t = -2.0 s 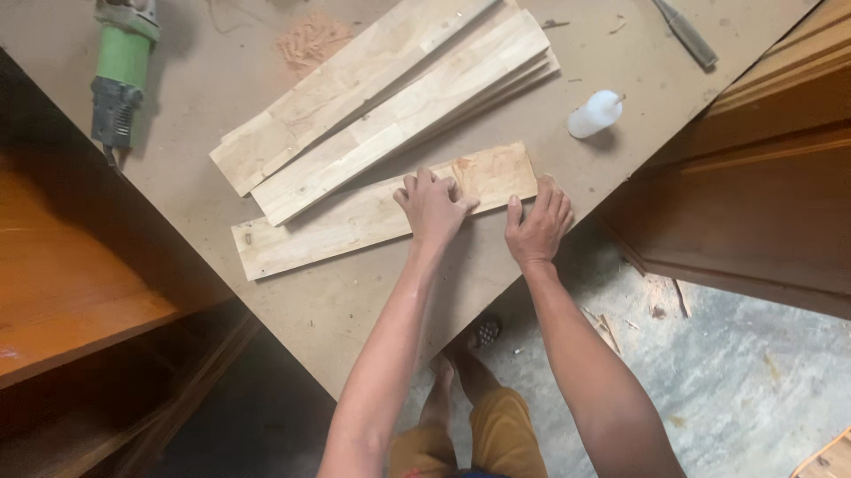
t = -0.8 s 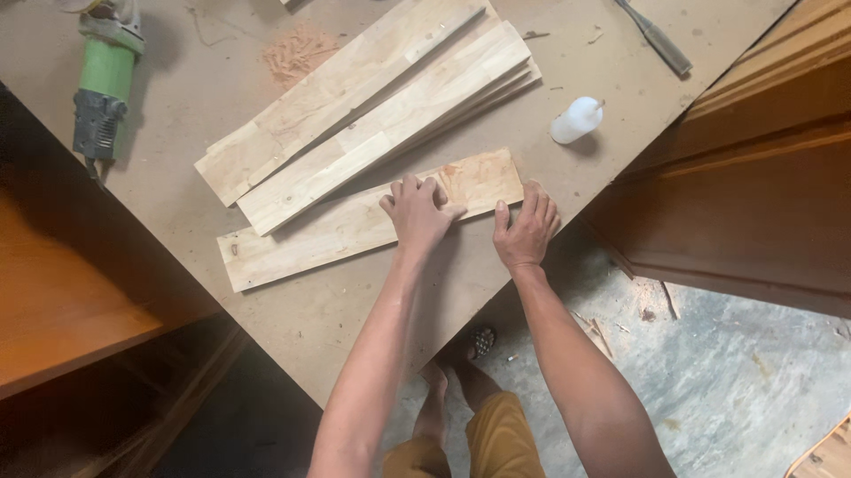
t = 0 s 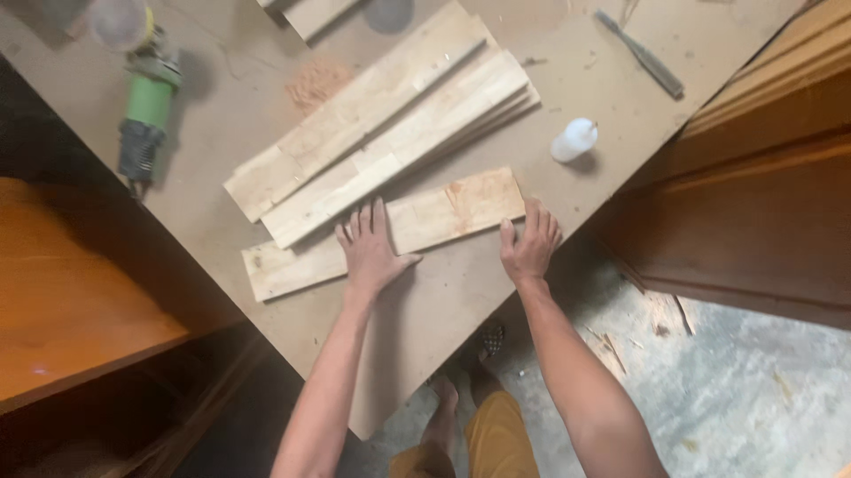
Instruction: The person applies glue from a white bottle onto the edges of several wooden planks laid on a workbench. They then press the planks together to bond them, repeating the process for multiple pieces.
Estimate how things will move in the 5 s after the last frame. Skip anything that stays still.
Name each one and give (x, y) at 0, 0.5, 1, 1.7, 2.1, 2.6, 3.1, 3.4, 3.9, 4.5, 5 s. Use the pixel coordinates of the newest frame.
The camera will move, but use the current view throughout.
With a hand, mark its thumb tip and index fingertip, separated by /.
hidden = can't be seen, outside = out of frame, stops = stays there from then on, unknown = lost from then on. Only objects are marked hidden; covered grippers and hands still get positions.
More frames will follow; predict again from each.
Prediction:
light wooden plank with orange filler patch: (386, 235) (353, 210) (328, 137) (328, 131) stops
left hand: (420, 262)/(380, 203) (379, 232)/(328, 182) (367, 147)/(313, 107) (369, 143)/(314, 97) (371, 146)/(316, 98) (403, 111)/(409, 98) (404, 114)/(405, 98) (403, 114)/(400, 97) (410, 104)/(399, 99) (409, 95)/(396, 89) (405, 91)/(393, 87)
right hand: (504, 221)/(524, 201) (519, 219)/(535, 197) (516, 216)/(531, 186) (396, 122)/(389, 93) (396, 106)/(389, 77) (427, 110)/(408, 88) (435, 116)/(408, 89) (437, 119)/(408, 97) (446, 120)/(411, 87) (450, 125)/(414, 87) (451, 125)/(414, 86)

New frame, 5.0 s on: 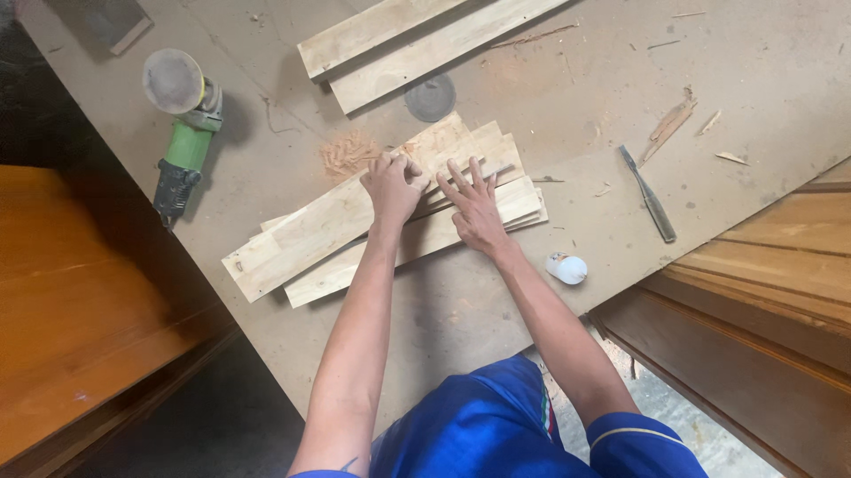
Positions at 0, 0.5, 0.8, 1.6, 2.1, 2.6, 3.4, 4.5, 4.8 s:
left hand: (426, 181)/(416, 176) (424, 177)/(416, 176) (424, 181)/(418, 176) (417, 193)/(419, 184) (419, 199)/(423, 180) (419, 195)/(422, 176) (418, 197)/(423, 176) (416, 197)/(421, 175) (403, 196)/(418, 175)
right hand: (461, 221)/(435, 178) (462, 221)/(435, 178) (462, 222)/(435, 179) (347, 154)/(340, 149) (370, 132)/(372, 125) (435, 185)/(432, 183) (450, 197)/(428, 174) (452, 218)/(427, 179) (449, 219)/(418, 186)

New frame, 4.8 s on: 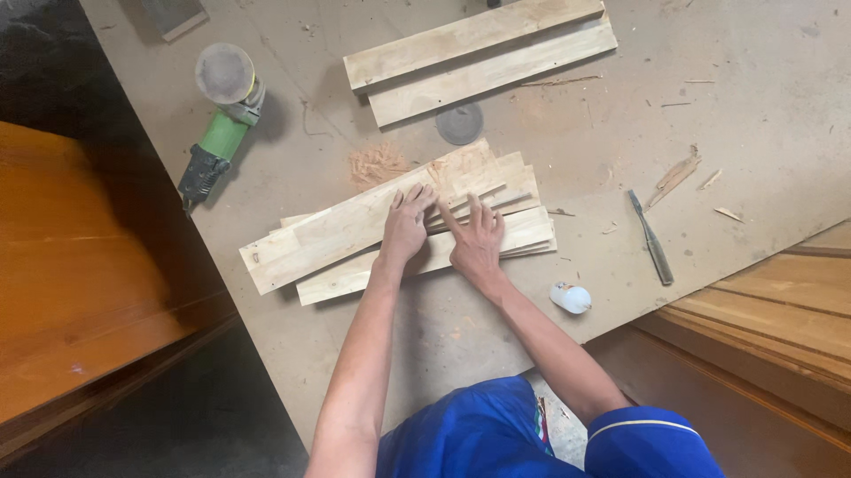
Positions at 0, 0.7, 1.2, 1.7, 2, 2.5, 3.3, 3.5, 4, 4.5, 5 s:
left hand: (424, 212)/(440, 194) (425, 215)/(440, 196) (415, 213)/(435, 196) (421, 214)/(436, 201) (422, 216)/(435, 196) (439, 231)/(452, 203) (433, 224)/(440, 182) (429, 225)/(426, 175) (442, 230)/(426, 176) (434, 224)/(449, 198) (436, 230)/(448, 198)
right hand: (467, 240)/(442, 204) (467, 238)/(450, 196) (471, 226)/(441, 192) (475, 232)/(448, 191) (482, 236)/(450, 202) (480, 235)/(455, 198) (478, 244)/(455, 199) (476, 202)/(457, 155) (485, 204)/(446, 192) (503, 268)/(495, 223) (511, 333)/(505, 298)

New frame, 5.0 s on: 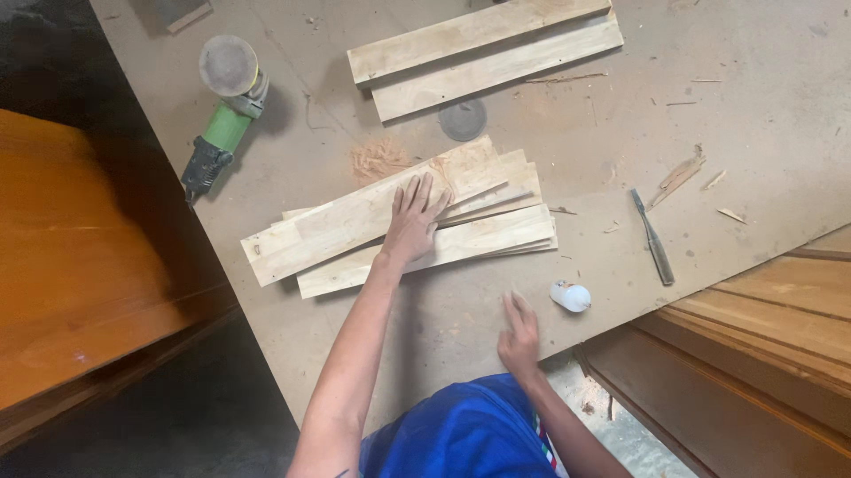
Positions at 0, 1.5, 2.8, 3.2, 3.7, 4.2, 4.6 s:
white glue bottle: (572, 296) (483, 224) (490, 216) (569, 225) (599, 251) stops
left hand: (437, 226)/(449, 195) (422, 214)/(426, 170) (418, 217)/(433, 175) (415, 222)/(431, 181) (407, 216)/(371, 163) (397, 205)/(380, 179) (359, 163)/(362, 169)
right hand: (510, 331)/(505, 296) (477, 235)/(492, 221) (485, 231)/(497, 205) (541, 226)/(574, 216) (572, 254)/(606, 261) (487, 176)/(503, 166) (487, 182)/(504, 174)

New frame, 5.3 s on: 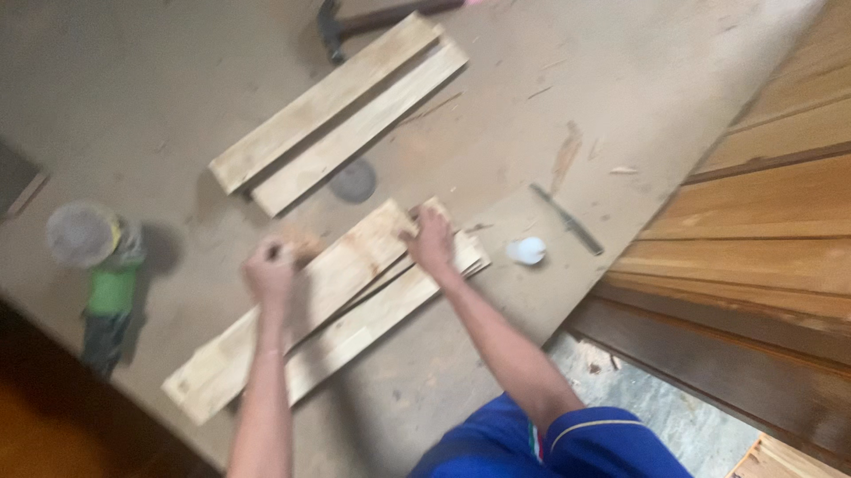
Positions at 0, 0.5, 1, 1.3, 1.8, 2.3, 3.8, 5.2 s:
left hand: (283, 247)/(283, 245) (370, 269)/(366, 276) (365, 282)/(371, 274) (376, 267)/(368, 273) (378, 270)/(365, 273) (361, 269)/(357, 266) (356, 239)/(349, 243) (319, 294)/(288, 274)

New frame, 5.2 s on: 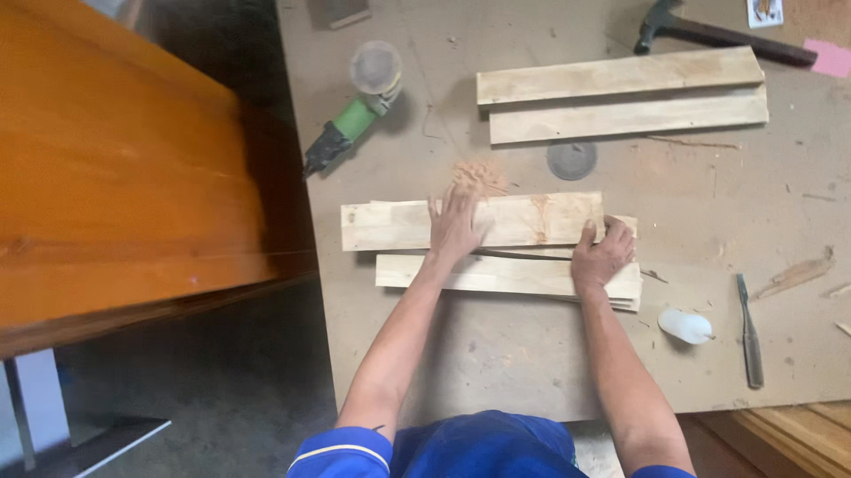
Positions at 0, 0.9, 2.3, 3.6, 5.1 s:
light wooden plank with orange filler patch: (472, 222) (466, 239) (465, 237) (481, 240) (522, 235)
white glue bottle: (685, 325) (686, 327) (575, 222) (594, 356) (604, 337)
left hand: (491, 223)/(479, 191) (486, 265)/(480, 205) (489, 264)/(483, 205) (380, 256)/(371, 246) (476, 178)/(464, 181)
right hand: (589, 223)/(605, 220) (655, 322)/(698, 331) (574, 229)/(586, 218) (576, 349)/(619, 358) (587, 326)/(623, 346)

